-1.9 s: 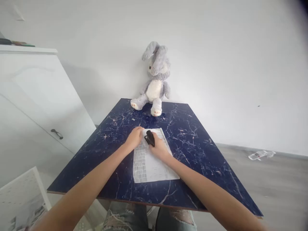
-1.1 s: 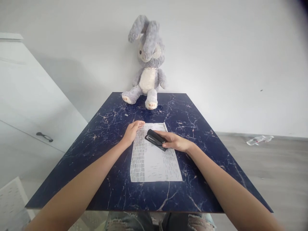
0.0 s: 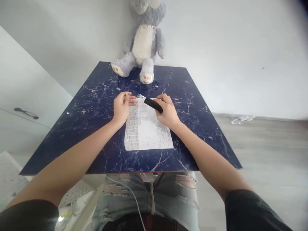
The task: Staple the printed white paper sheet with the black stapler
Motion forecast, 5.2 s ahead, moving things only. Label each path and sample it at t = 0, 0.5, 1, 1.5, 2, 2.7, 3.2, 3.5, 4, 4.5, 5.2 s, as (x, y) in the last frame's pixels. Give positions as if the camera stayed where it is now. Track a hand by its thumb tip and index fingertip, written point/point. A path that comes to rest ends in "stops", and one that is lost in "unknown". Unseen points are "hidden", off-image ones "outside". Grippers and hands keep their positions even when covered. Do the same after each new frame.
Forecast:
black stapler: (152, 104) (153, 111) stops
left hand: (131, 92)/(134, 94) (154, 115)/(148, 119) (115, 93)/(118, 93) (116, 93)/(122, 88) (122, 96)/(124, 94) (142, 107)/(143, 106) (144, 110)/(145, 110) (143, 111)/(145, 111) (138, 112)/(142, 113) (139, 107)/(143, 108) (137, 100)/(138, 100)
right hand: (160, 109)/(153, 103) (155, 113)/(147, 110) (179, 99)/(179, 100) (177, 97)/(173, 98) (154, 116)/(155, 115) stops

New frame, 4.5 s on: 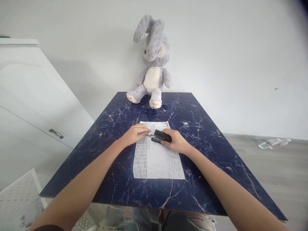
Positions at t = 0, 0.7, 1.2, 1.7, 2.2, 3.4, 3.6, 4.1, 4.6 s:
left hand: (148, 132)/(152, 132) (146, 126)/(147, 125) (147, 126)/(148, 125) (150, 136)/(151, 135) (150, 136)/(151, 136) (150, 136)/(152, 136) (150, 132)/(152, 132) (151, 137)/(152, 135) (147, 136)/(150, 136)

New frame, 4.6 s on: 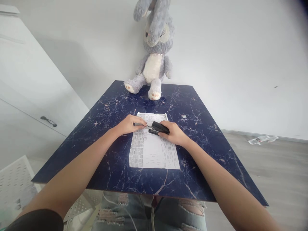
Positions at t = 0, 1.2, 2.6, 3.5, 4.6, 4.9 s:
black stapler: (159, 128) (177, 121) (167, 130) (173, 132) (158, 131) (156, 132)
left hand: (144, 127)/(147, 127) (152, 136)/(156, 125) (160, 152)/(170, 145) (158, 152)/(169, 144) (142, 112)/(147, 117) (142, 111)/(148, 118)
right hand: (160, 133)/(161, 131) (177, 125)/(177, 122) (166, 123)/(164, 127) (169, 135)/(171, 133) (167, 138)/(160, 134) (167, 139)/(159, 133)

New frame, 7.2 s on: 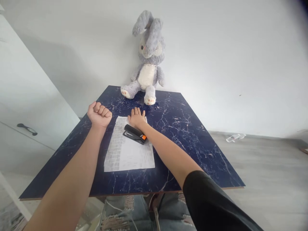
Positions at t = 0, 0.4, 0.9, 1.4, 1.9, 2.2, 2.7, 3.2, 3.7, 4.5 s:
black stapler: (135, 134) (135, 134) (135, 134) (135, 134) (154, 136) (153, 134) (150, 126) (152, 130) (158, 133) (151, 132)
left hand: (96, 102)/(96, 112) (98, 102)/(97, 113) (140, 111)/(141, 118) (143, 114)/(145, 119) (137, 110)/(144, 118) (138, 110)/(145, 119) (146, 118)/(148, 122) (142, 115)/(142, 108) (152, 129)/(150, 130) (115, 112)/(116, 108)
right hand: (128, 116)/(133, 109) (119, 115)/(113, 112) (152, 132)/(144, 126) (162, 133)/(156, 129) (165, 143)/(157, 137) (158, 144)/(154, 135) (158, 128)/(149, 123) (153, 133)/(153, 129) (161, 127)/(158, 124) (178, 119)/(178, 119)

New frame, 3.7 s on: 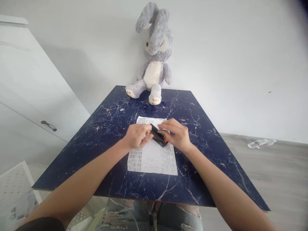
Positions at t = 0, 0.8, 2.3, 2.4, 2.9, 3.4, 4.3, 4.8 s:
black stapler: (159, 135) (154, 132) (154, 130) (153, 130) (153, 129) (153, 129) (156, 129) (182, 125)
left hand: (151, 132)/(149, 132) (119, 111)/(119, 108) (144, 124)/(147, 124) (144, 124)/(147, 123) (146, 127)/(147, 128) (147, 129)/(148, 129) (152, 133)/(151, 126) (151, 137)/(154, 128)
right hand: (161, 130)/(158, 126) (184, 120)/(184, 120) (154, 137)/(152, 129) (154, 137)/(152, 129) (154, 136)/(153, 131) (154, 137)/(155, 133) (156, 138)/(154, 132) (181, 129)/(181, 126)

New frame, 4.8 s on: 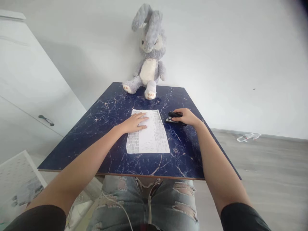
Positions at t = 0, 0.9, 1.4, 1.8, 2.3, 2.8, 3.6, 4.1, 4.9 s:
black stapler: (175, 117) (172, 127) (164, 130) (165, 126) (160, 127) (165, 127) (151, 124) (147, 126) (146, 118)
printed white paper sheet: (147, 132) (147, 132) (147, 132) (147, 138) (150, 139) (150, 138) (148, 135) (145, 137) (148, 135)
left hand: (147, 127)/(149, 119) (146, 126)/(147, 118) (150, 139)/(156, 126) (153, 142)/(159, 123) (156, 141)/(155, 123) (155, 139)/(153, 122) (139, 107)/(143, 112) (140, 108)/(144, 113) (144, 114)/(144, 113)
right hand: (173, 119)/(173, 117) (170, 131)/(172, 129) (164, 136)/(164, 133) (162, 130)/(163, 128) (156, 120)/(157, 123) (163, 130)/(163, 128) (154, 126)/(152, 127) (148, 131)/(145, 122) (149, 121)/(142, 119)

